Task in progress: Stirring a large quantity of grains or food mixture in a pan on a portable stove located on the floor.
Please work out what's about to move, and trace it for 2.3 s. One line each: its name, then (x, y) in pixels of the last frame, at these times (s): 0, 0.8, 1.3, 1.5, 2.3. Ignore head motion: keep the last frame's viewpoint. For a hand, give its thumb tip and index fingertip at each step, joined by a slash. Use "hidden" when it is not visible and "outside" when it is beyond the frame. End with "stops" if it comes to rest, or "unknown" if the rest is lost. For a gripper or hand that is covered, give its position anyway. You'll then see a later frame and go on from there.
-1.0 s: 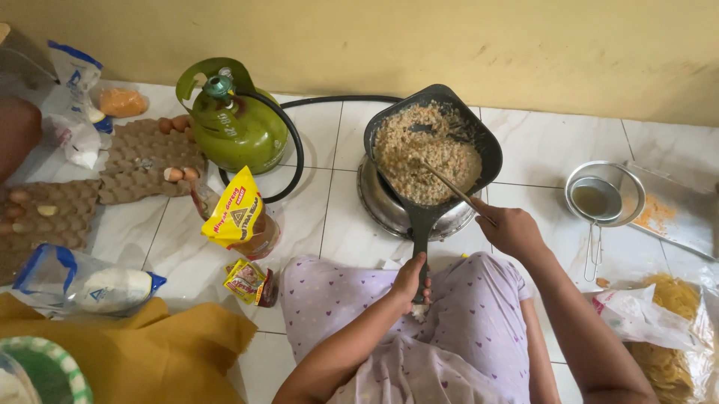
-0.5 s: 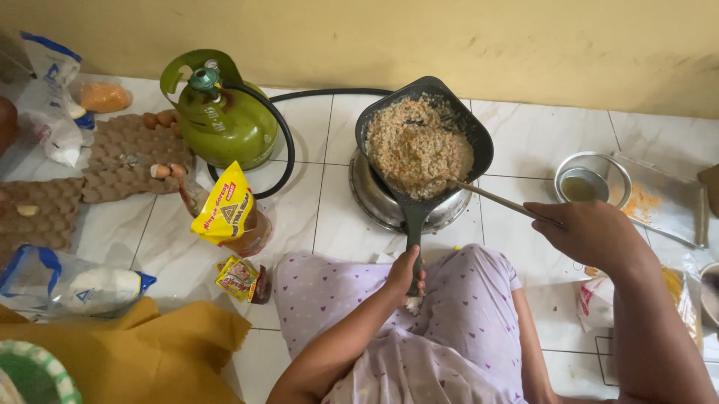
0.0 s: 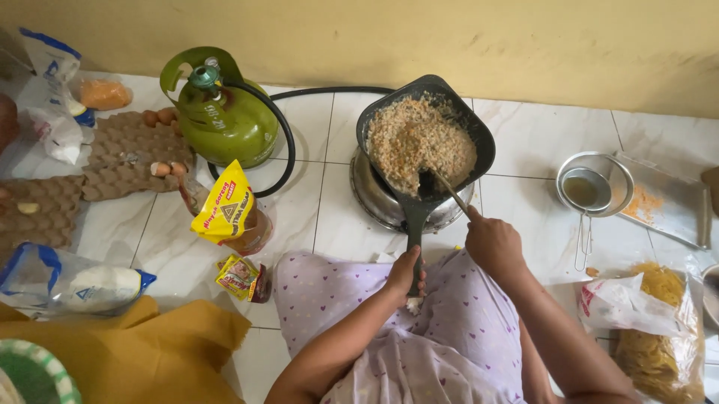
wooden spatula: (453, 194) (457, 186) (485, 159) (469, 182) (454, 187)
right hand: (476, 227)/(469, 211) (491, 220)/(479, 202) (502, 197)/(502, 188) (475, 205)/(476, 204) (497, 229)/(494, 217)

